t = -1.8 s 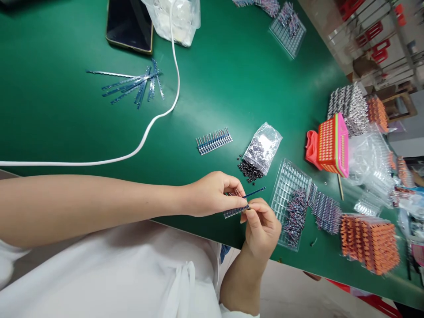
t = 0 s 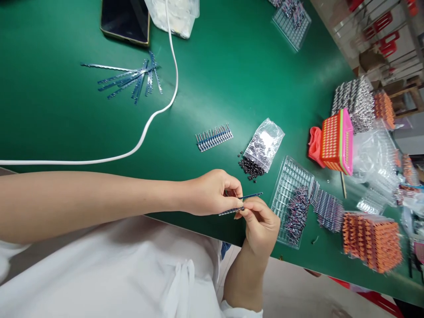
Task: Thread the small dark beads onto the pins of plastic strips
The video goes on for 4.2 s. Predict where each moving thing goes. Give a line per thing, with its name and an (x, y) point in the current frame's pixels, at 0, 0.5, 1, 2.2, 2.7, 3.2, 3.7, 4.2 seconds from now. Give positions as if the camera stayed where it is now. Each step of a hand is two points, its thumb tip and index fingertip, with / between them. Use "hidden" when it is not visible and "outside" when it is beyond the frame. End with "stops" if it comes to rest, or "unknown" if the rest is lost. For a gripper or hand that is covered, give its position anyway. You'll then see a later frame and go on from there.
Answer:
plastic strip with row of pins: (231, 210) (233, 208) (238, 195) (237, 189) (238, 188) (236, 188) (243, 202) (245, 204)
thin blue strip: (247, 196) (248, 193) (253, 192) (250, 177) (246, 178) (248, 177) (257, 190) (258, 196)
left hand: (244, 206)/(236, 210) (245, 204)/(239, 207) (245, 202)/(248, 198) (249, 185)/(240, 186) (248, 184)/(241, 184) (247, 184)/(241, 186) (253, 199)/(248, 198) (254, 203)/(250, 202)
right hand: (242, 208)/(243, 206) (245, 205)/(243, 204) (251, 204)/(249, 202) (312, 191)/(309, 188) (254, 190)/(250, 179) (245, 191)/(242, 188) (256, 203)/(252, 204) (254, 205)/(257, 201)

